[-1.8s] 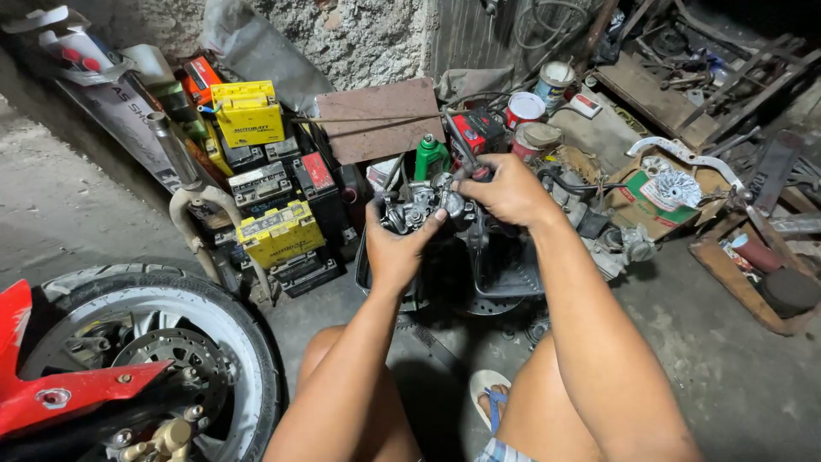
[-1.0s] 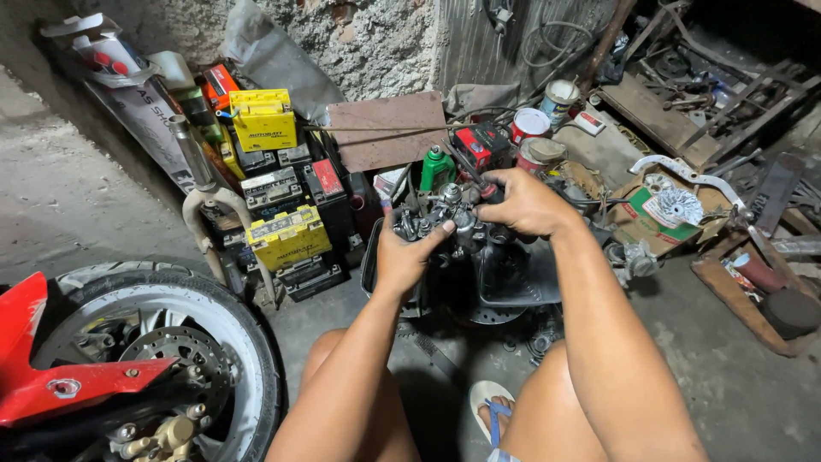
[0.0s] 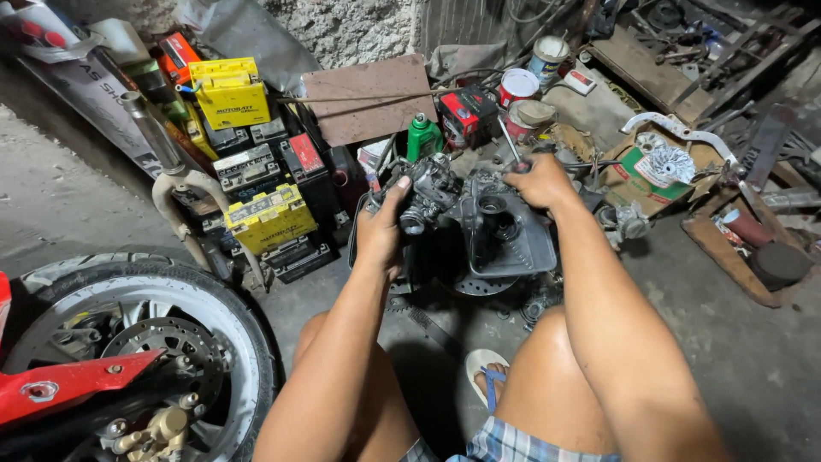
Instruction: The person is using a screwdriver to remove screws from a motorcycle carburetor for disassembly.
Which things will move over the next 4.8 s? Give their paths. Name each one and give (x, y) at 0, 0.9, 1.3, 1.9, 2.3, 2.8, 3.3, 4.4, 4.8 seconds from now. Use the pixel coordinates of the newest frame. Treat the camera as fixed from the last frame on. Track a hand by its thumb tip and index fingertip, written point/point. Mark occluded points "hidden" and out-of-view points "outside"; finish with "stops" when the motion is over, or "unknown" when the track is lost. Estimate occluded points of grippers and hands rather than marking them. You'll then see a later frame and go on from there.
metal motorcycle carburetor: (421, 191) (420, 193) (421, 194) (426, 195) (430, 198) (431, 203) (429, 198) (402, 187) (391, 181)
black and red screwdriver: (520, 162) (533, 158) (539, 163) (501, 164) (475, 177) (475, 187) (466, 189) (478, 150) (473, 155)
left hand: (412, 174)/(409, 183) (411, 171)/(407, 181) (411, 174)/(406, 183) (416, 174)/(418, 185) (413, 172)/(428, 188) (395, 167)/(433, 187) (416, 176)/(414, 181) (367, 163)/(410, 169) (365, 166)/(399, 167)
right hand: (504, 184)/(513, 183) (525, 165)/(531, 168) (534, 165)/(538, 171) (462, 183)/(463, 150) (443, 229)/(436, 156) (451, 230)/(446, 171) (440, 229)/(439, 170) (485, 160)/(475, 130) (465, 171)/(466, 143)

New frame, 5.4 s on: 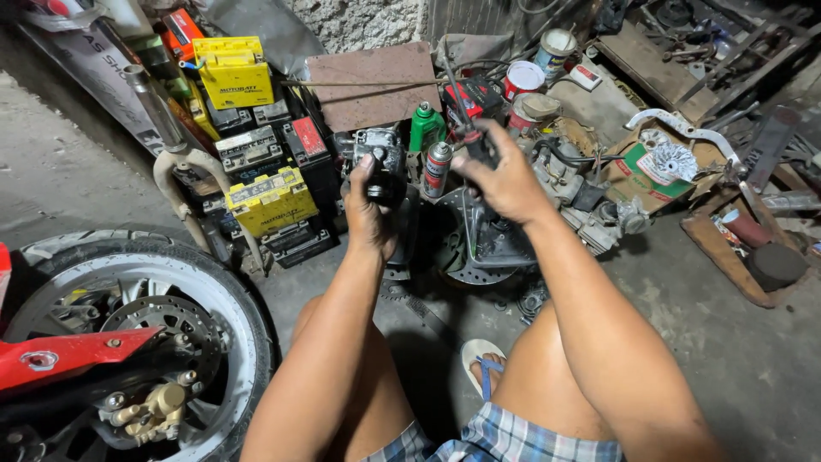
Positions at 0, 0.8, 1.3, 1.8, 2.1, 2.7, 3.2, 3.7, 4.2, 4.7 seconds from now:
metal motorcycle carburetor: (378, 164) (388, 166) (407, 168) (407, 173) (414, 179) (415, 182) (388, 157) (388, 147) stops
black and red screwdriver: (472, 137) (443, 159) (447, 156) (448, 152) (452, 155) (472, 164) (492, 153) (501, 160) stops
left hand: (372, 150)/(382, 160) (407, 174)/(361, 167) (427, 167)/(390, 170) (417, 174)/(373, 161) (417, 185)/(388, 173) (416, 192)/(393, 179) (387, 158)/(376, 158) (382, 153)/(369, 147) (393, 159)/(357, 135) (383, 157)/(353, 138)
right hand: (458, 167)/(469, 129) (416, 180)/(429, 186) (429, 180)/(434, 179) (428, 195)/(432, 173) (440, 203)/(434, 168) (444, 196)/(445, 140) (496, 172)/(499, 137) (509, 179)/(508, 154) stops

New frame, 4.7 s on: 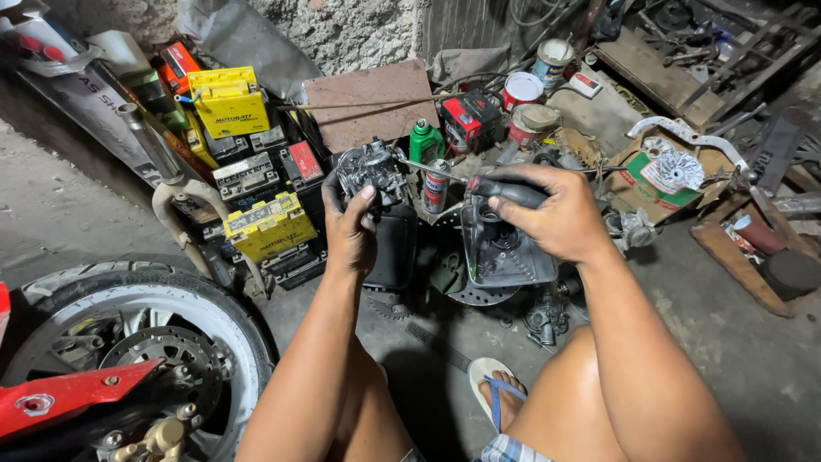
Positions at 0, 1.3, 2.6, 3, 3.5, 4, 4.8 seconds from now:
metal motorcycle carburetor: (371, 177) (355, 178) (353, 186) (341, 188) (336, 188) (343, 194) (338, 195)
black and red screwdriver: (488, 186) (481, 176) (479, 187) (469, 191) (462, 184) stops
left hand: (371, 185)/(342, 166) (384, 192)/(312, 166) (381, 203)/(305, 171) (370, 207)/(292, 171) (366, 203)/(290, 178) (371, 206)/(296, 181) (363, 210)/(292, 190)
right hand: (497, 204)/(493, 177) (504, 169)/(509, 159) (504, 174)/(500, 172) (477, 210)/(474, 181) (506, 152)/(488, 175) (491, 173)/(493, 173) (494, 168)/(486, 167)

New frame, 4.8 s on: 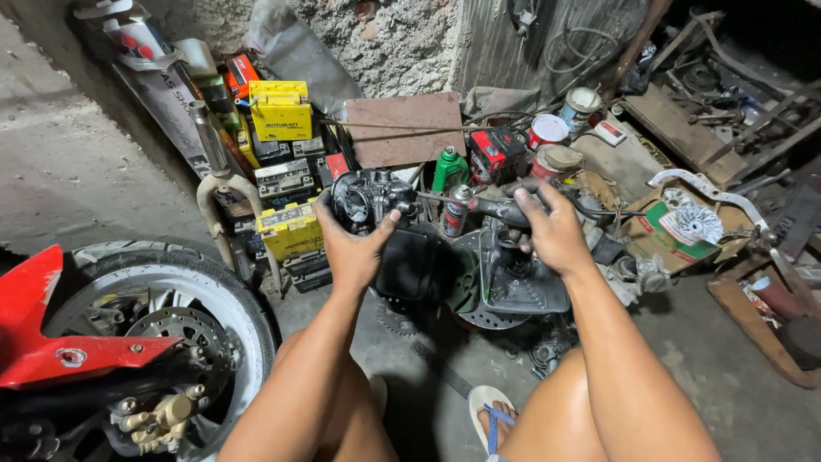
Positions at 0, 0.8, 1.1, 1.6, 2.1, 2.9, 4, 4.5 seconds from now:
right hand: (519, 194)/(511, 192) (518, 210)/(523, 193) (519, 209)/(525, 192) (535, 194)/(524, 195) (509, 216)/(519, 190) (514, 211)/(524, 189) (526, 202)/(525, 189) (514, 213)/(530, 185)

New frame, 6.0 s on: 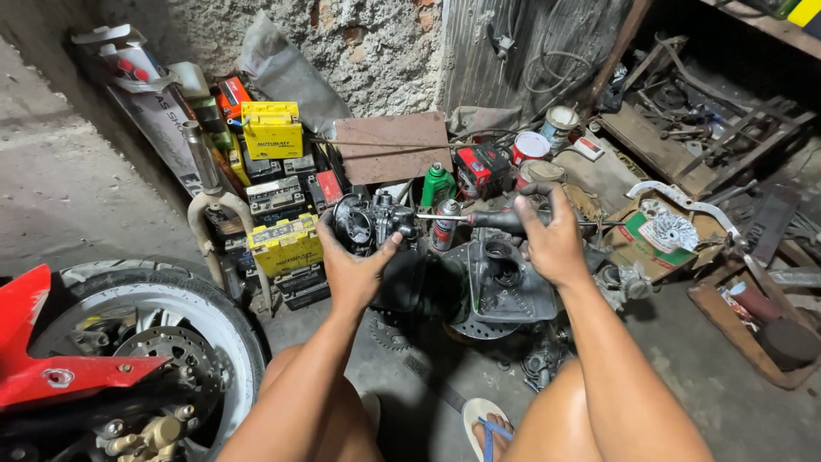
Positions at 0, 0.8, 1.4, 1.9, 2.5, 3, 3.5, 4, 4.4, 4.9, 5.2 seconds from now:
black and red screwdriver: (488, 219) (485, 219) (483, 218) (480, 218) (480, 220) (481, 218) (480, 220) (481, 221) (477, 232) stops
right hand: (511, 206)/(520, 192) (514, 211)/(513, 206) (510, 217)/(519, 191) (504, 225)/(516, 199) (498, 231)/(519, 197) (503, 223)/(520, 192) (515, 213)/(519, 200) (518, 202)/(511, 199) (492, 242)/(485, 223) (501, 237)/(496, 222) (490, 252)/(484, 228)

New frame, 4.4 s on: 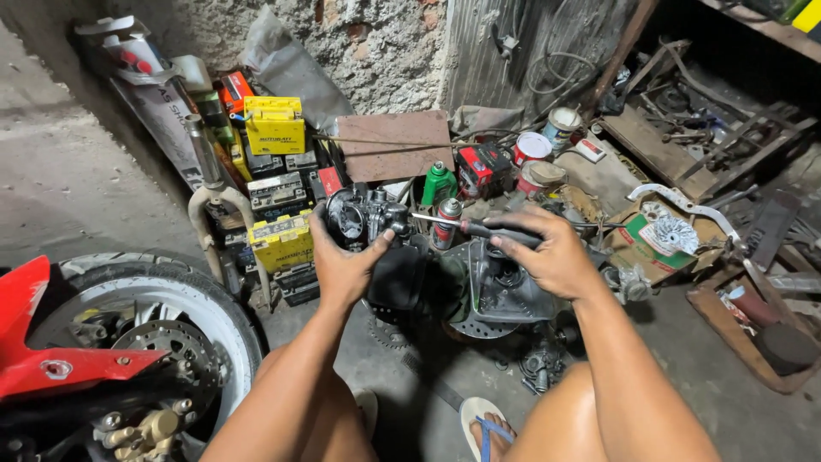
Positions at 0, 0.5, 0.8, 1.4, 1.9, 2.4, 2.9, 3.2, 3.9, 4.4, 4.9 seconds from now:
black and red screwdriver: (480, 230) (486, 232) (483, 234) (479, 235) (473, 213) (485, 208) stops
left hand: (389, 232)/(324, 202) (393, 236)/(331, 199) (387, 232)/(329, 203) (386, 230)/(320, 195) (354, 214)/(329, 207) (344, 218)/(343, 212) (357, 216)/(348, 204) (372, 225)/(315, 199) (395, 245)/(319, 201) (391, 239)/(312, 200) (343, 212)/(348, 198)
right hand: (494, 240)/(487, 221) (504, 235)/(498, 221) (492, 250)/(487, 226) (488, 251)/(483, 228) (486, 223)/(504, 198) (510, 205)/(521, 198) (496, 212)/(510, 201) (499, 218)/(513, 207) (516, 203)/(527, 200) (512, 205)/(523, 201) (506, 209)/(519, 203)

